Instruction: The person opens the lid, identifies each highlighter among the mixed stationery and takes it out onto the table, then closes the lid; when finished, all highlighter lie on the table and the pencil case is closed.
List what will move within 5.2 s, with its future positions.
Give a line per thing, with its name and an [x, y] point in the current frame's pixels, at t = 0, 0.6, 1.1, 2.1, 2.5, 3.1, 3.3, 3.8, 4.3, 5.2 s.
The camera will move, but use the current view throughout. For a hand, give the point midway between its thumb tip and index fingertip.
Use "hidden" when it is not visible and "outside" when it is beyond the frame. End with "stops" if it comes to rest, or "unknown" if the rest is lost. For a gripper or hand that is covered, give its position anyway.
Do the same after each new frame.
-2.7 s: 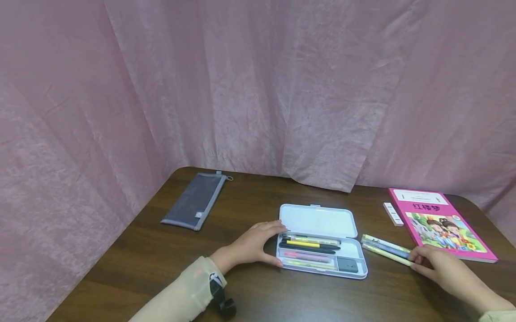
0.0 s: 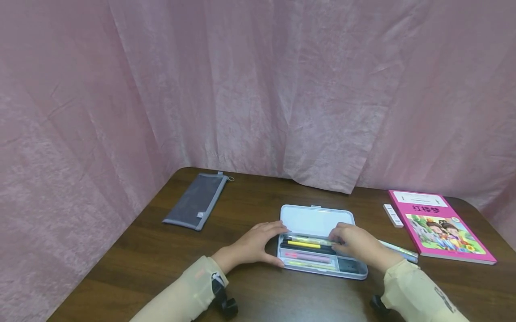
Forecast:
pale yellow highlighter: [314, 241] [315, 240] [318, 242] [335, 239] [349, 239] [368, 242] [375, 247] [388, 257] [393, 261] [391, 262]
right hand: [327, 244] [328, 248] [328, 248] [347, 243] [363, 245] [384, 250] [391, 255] [404, 266] [410, 271] [404, 270]

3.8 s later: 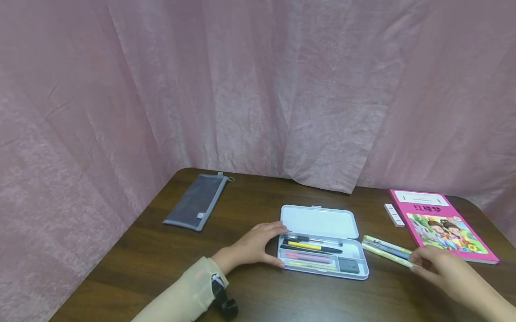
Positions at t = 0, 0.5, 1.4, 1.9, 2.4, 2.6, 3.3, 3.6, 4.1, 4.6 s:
right hand: [405, 266] [411, 271] [406, 271] [402, 266] [386, 252] [376, 249] [336, 254] [326, 263] [320, 268] [318, 272]

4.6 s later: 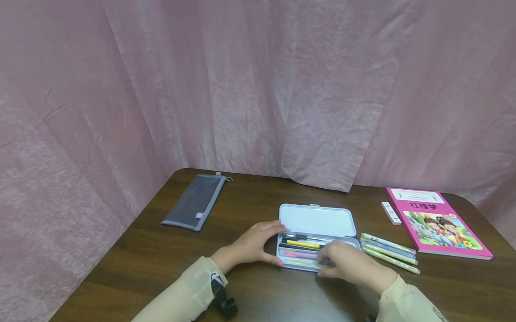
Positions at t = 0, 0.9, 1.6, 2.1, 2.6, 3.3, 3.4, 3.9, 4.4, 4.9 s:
pale yellow highlighter: [310, 263] [310, 263] [315, 256] [331, 252] [346, 250] [365, 254] [370, 254] [389, 261] [393, 262] [392, 264]
right hand: [316, 270] [317, 264] [325, 259] [340, 255] [355, 254] [376, 259] [379, 260] [394, 265] [401, 270] [399, 270]

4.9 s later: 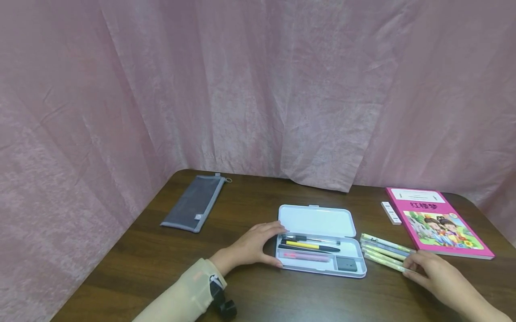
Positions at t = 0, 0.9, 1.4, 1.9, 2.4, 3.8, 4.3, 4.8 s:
right hand: [399, 271] [399, 272] [395, 259] [373, 247] [347, 246] [312, 260] stops

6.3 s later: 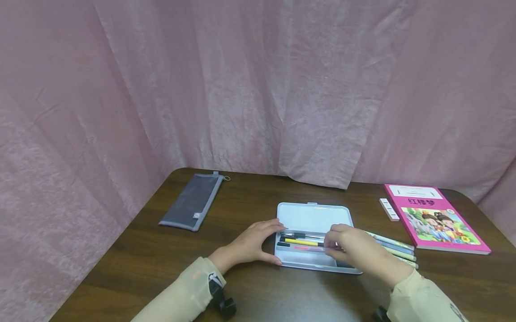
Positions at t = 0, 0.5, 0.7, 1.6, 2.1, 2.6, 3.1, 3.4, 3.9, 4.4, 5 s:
pink highlighter: [315, 249] [331, 246] [339, 247] [374, 258] [388, 263] [390, 268] stops
right hand: [321, 251] [339, 249] [347, 250] [385, 264] [400, 272] [401, 276] [400, 277] [398, 276] [397, 270] [380, 248] [357, 230]

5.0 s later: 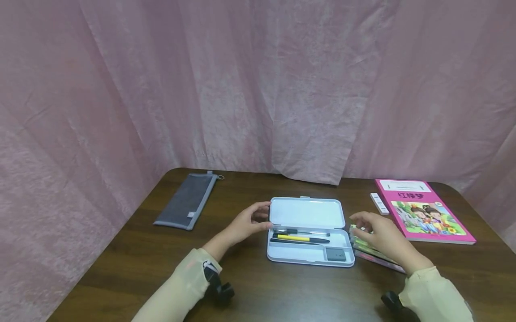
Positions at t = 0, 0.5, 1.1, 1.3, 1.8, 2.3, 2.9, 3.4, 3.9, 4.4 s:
translucent plastic pencil case with hinged lid: [309, 232] [310, 231] [310, 231] [310, 230] [311, 230] [311, 231] [311, 235] [310, 238] [310, 242] [310, 243]
left hand: [269, 213] [271, 215] [271, 217] [270, 215] [270, 217] [269, 221] [270, 222] [270, 223] [270, 224] [273, 228]
right hand: [347, 225] [339, 223] [340, 224] [341, 224] [342, 226] [343, 226] [343, 213] [340, 206] [340, 215] [339, 225]

